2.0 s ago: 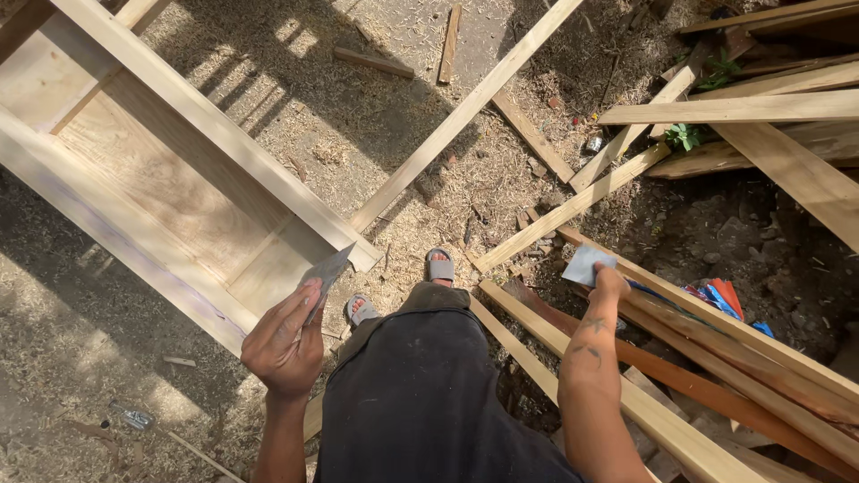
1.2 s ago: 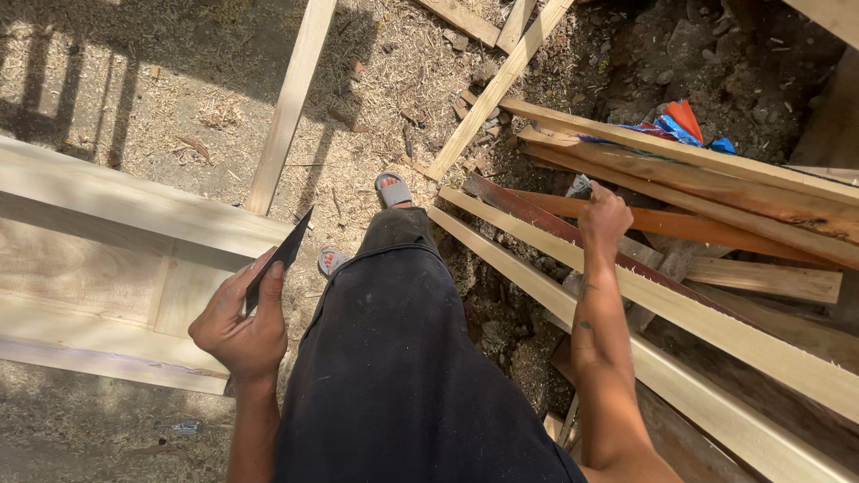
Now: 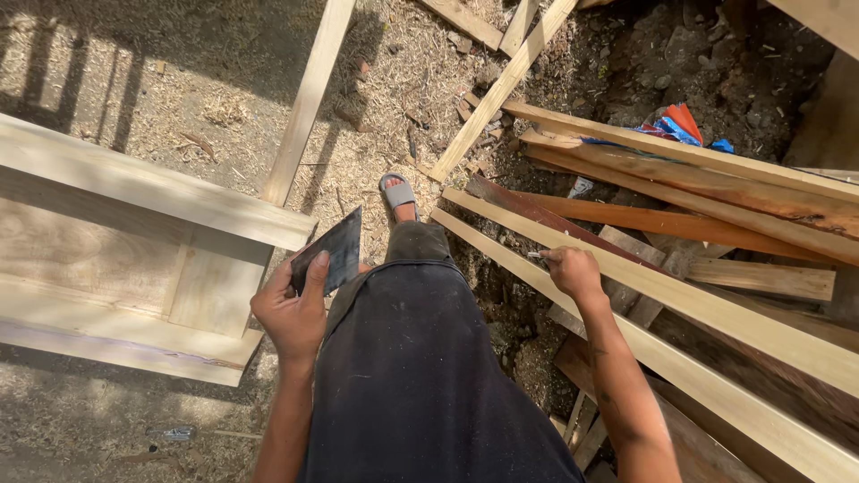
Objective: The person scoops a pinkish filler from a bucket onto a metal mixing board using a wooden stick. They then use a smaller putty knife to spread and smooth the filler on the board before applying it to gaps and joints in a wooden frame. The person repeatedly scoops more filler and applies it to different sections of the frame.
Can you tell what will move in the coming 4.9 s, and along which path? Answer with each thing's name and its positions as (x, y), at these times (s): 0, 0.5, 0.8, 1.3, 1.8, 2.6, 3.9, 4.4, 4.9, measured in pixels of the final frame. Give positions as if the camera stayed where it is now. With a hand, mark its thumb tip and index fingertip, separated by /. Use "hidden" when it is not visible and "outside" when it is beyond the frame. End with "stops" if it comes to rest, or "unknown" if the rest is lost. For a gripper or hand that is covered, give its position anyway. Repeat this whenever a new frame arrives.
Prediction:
large metal mixing plate: (330, 255) (356, 183) (379, 116) outside outside outside outside outside outside
small metal putty scraper: (540, 255) (517, 179) (530, 108) outside outside outside outside outside outside
left hand: (322, 260)/(316, 253) (331, 166)/(332, 159) (353, 95)/(368, 93) outside outside outside outside outside outside
right hand: (551, 259)/(542, 253) (526, 159)/(528, 160) (540, 84)/(540, 108) outside outside outside outside outside outside

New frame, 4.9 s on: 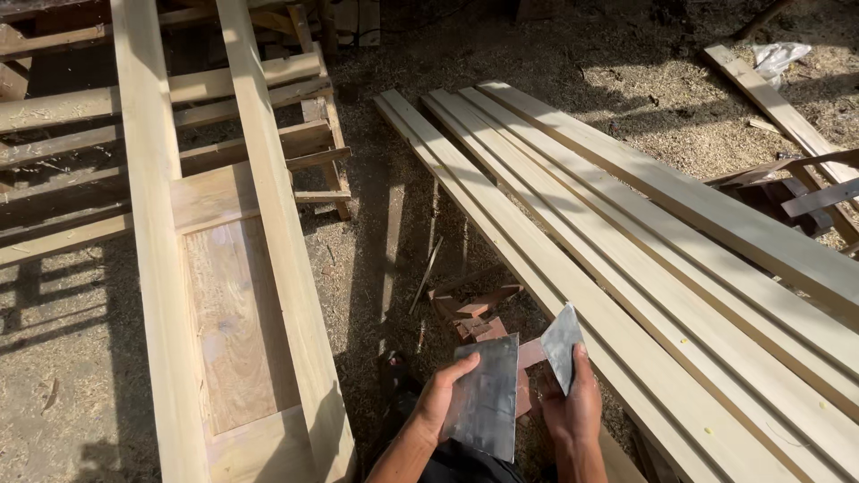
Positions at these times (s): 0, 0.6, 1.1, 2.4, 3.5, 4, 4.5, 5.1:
large metal mixing plate: (483, 396) (423, 225) (446, 191) (303, 31) outside outside outside outside
small metal putty scraper: (561, 346) (539, 365) (488, 278) (291, 23) outside outside outside outside
left hand: (470, 350)/(489, 356) (422, 194)/(438, 203) (441, 169)/(452, 180) (287, 27)/(290, 41) outside outside outside outside
right hand: (581, 332)/(557, 342) (532, 379)/(545, 370) (487, 284)/(485, 282) (329, 50)/(325, 57) outside outside outside outside

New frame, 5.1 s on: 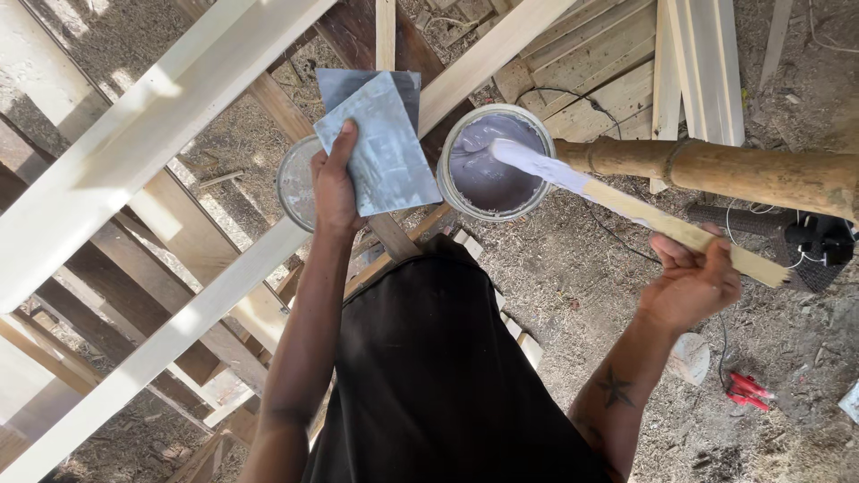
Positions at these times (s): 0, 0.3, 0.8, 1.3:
large metal mixing plate: (380, 148) (410, 127) (458, 124) (435, 106)
small metal putty scraper: (352, 89) (384, 66) (437, 62) (414, 45)
wooden stirring stick: (638, 211) (689, 223) (707, 198) (573, 236)
left hand: (348, 127)/(373, 131) (386, 104)/(402, 118) (435, 96)/(453, 117) (401, 74)/(423, 71)
right hand: (724, 238)/(705, 227) (808, 278)/(787, 246) outside/(848, 259) (636, 305)/(629, 286)

